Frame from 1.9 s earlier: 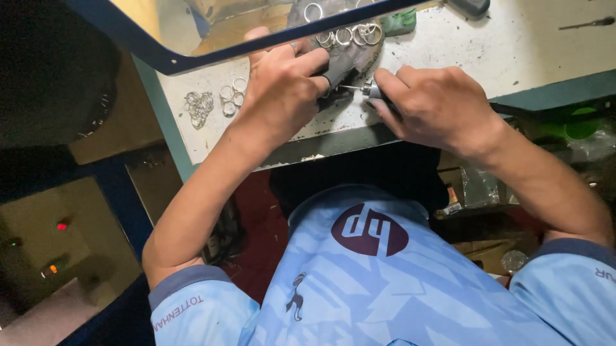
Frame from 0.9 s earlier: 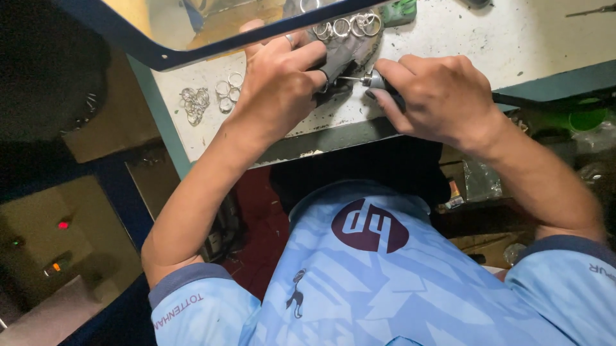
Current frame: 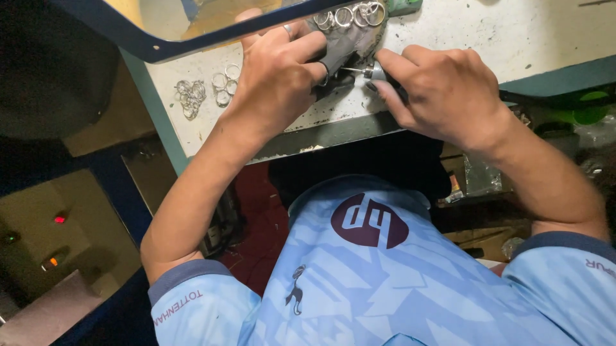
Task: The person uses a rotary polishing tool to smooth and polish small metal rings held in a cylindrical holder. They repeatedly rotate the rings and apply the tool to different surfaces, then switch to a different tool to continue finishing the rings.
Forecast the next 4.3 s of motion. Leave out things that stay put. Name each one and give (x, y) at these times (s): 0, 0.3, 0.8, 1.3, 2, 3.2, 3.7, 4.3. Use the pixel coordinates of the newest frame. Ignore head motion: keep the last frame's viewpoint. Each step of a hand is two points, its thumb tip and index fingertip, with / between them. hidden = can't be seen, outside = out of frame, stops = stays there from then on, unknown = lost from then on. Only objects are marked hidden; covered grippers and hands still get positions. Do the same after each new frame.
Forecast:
grey rotary polishing handpiece: (382, 74) (382, 73) (381, 74) (380, 76) (380, 75) (382, 72) (382, 74) (411, 75)
left hand: (298, 65)/(307, 83) (293, 65)/(303, 85) (294, 63)/(299, 81) (295, 63)/(303, 80) (297, 65)/(303, 82) (292, 72)/(302, 83) (294, 69)/(305, 81) (289, 76)/(301, 80)
right hand: (378, 85)/(388, 57) (378, 86)/(383, 54) (381, 84)/(382, 56) (379, 89)/(381, 57) (377, 85)/(386, 56) (378, 82)/(387, 56) (379, 86)/(384, 56) (403, 86)/(410, 58)

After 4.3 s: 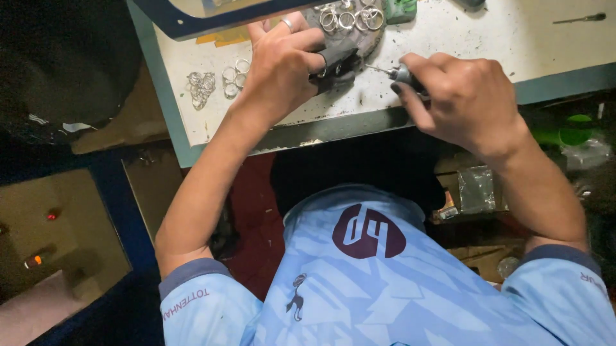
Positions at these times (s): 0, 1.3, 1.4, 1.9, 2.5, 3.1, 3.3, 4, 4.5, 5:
grey rotary polishing handpiece: (407, 76) (379, 72) (385, 73) (389, 76) (380, 73) stops
right hand: (400, 86)/(406, 61) (377, 85)/(384, 61) (384, 83)/(390, 62) (386, 85)/(391, 64) (375, 82)/(387, 62) (377, 85)/(381, 59) (376, 88)/(380, 57) (378, 86)/(381, 59) (376, 81)/(382, 54) (378, 83)/(380, 54)

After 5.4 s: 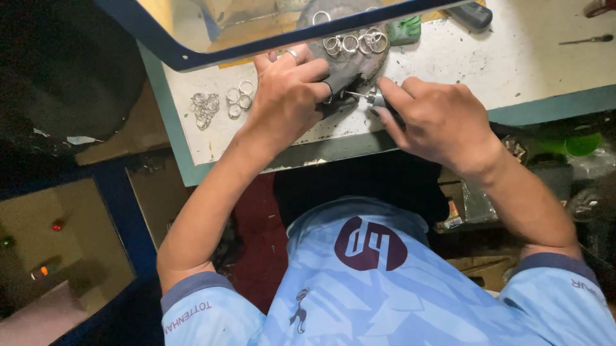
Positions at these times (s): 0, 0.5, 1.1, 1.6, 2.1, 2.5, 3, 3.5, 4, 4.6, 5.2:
grey rotary polishing handpiece: (381, 99) (400, 101) (382, 96) (383, 97) (383, 97) (384, 98) (385, 95) (385, 95) (385, 99) (392, 100) (383, 100)
right hand: (378, 110)/(382, 78) (395, 110)/(398, 79) (379, 105)/(387, 77) (380, 108)/(385, 78) (382, 107)/(385, 79) (382, 107)/(387, 80) (382, 106)/(386, 77) (380, 105)/(387, 77) (381, 108)/(385, 80) (388, 109)/(397, 82) (377, 108)/(397, 94)

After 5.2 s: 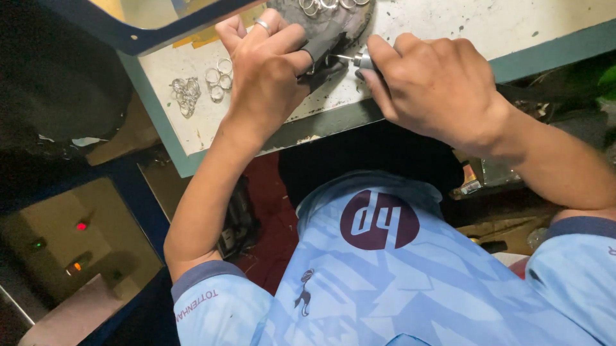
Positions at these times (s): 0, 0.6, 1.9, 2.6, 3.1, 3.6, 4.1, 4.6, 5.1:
grey rotary polishing handpiece: (370, 62) (370, 60) (371, 59) (418, 53) (426, 49) (425, 49) (426, 51) (429, 48) (428, 44)
silver ring: (326, 62) (324, 60) (326, 61) (323, 68) (259, 104) (250, 121) (275, 114) (323, 50) (318, 50)
left hand: (275, 72)/(289, 75) (275, 75)/(286, 76) (280, 68)/(287, 77) (336, 68)/(289, 94) (249, 104)/(264, 135) (225, 122)/(263, 143) (275, 123)/(273, 126) (291, 80)/(294, 88) (287, 85)/(292, 88)
right hand: (364, 73)/(385, 54) (368, 71)/(376, 39) (371, 70)/(376, 40) (408, 60)/(409, 28) (419, 54)/(417, 22) (416, 55)/(415, 25) (418, 55)/(418, 26) (421, 51)/(420, 20) (418, 51)/(422, 19)

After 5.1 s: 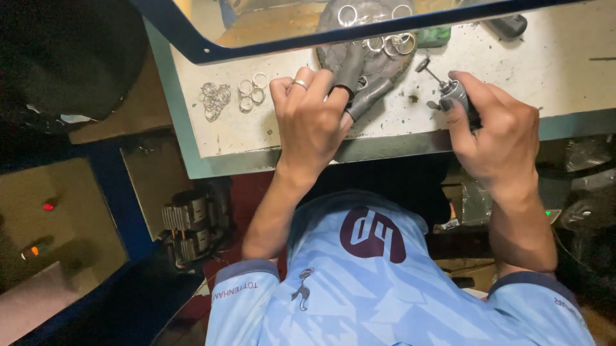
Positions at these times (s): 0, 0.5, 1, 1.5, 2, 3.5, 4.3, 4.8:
grey rotary polishing handpiece: (458, 97) (455, 98) (458, 98) (460, 100) (468, 105) (473, 104) (472, 93) (488, 99)
silver ring: (361, 83) hidden hidden hidden hidden hidden (363, 89) (388, 88)
left hand: (323, 107)/(330, 112) (319, 86)/(332, 109) (323, 80)/(328, 84) (362, 85)/(348, 77) (361, 95)/(332, 88) (330, 125)/(352, 100) (325, 102)/(334, 116) (353, 96)/(355, 112)
right hand: (450, 102)/(456, 74) (448, 99)/(454, 75) (448, 101)/(457, 73) (450, 103)/(458, 75) (455, 108)/(463, 78) (459, 106)/(467, 78) (457, 94)/(463, 66) (473, 94)/(484, 69)

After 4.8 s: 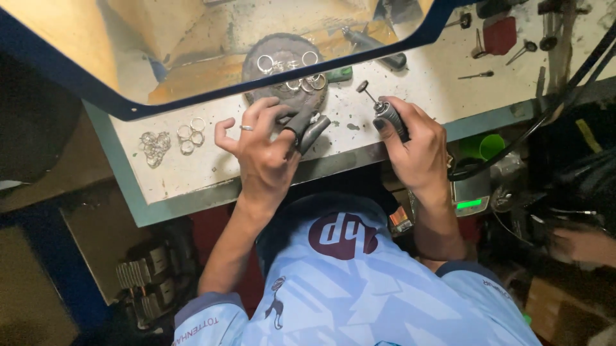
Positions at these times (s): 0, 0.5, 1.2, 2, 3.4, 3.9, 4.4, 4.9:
grey rotary polishing handpiece: (391, 119) (392, 124) (368, 154) (334, 189) (328, 203) (333, 198) (334, 196) (342, 188)
silver ring: (314, 118) (295, 113) (304, 118) stops
chuck key with dark handle: (379, 51) (379, 51) (379, 51) (379, 51) (378, 189) (386, 180) (370, 179) (379, 172)
left hand: (285, 129)/(288, 142) (285, 117)/(278, 134) (329, 182)/(297, 152) (318, 191)/(348, 173) (300, 190)/(347, 146) (302, 175)/(357, 146) (319, 183)/(367, 142) (340, 174)/(373, 135)
right hand: (378, 117)/(383, 96) (377, 124)/(381, 101) (356, 162)/(361, 130) (419, 78)/(424, 55) (377, 200)/(357, 184) (379, 188)/(386, 176) (372, 178)/(358, 172) (375, 190)/(371, 177)

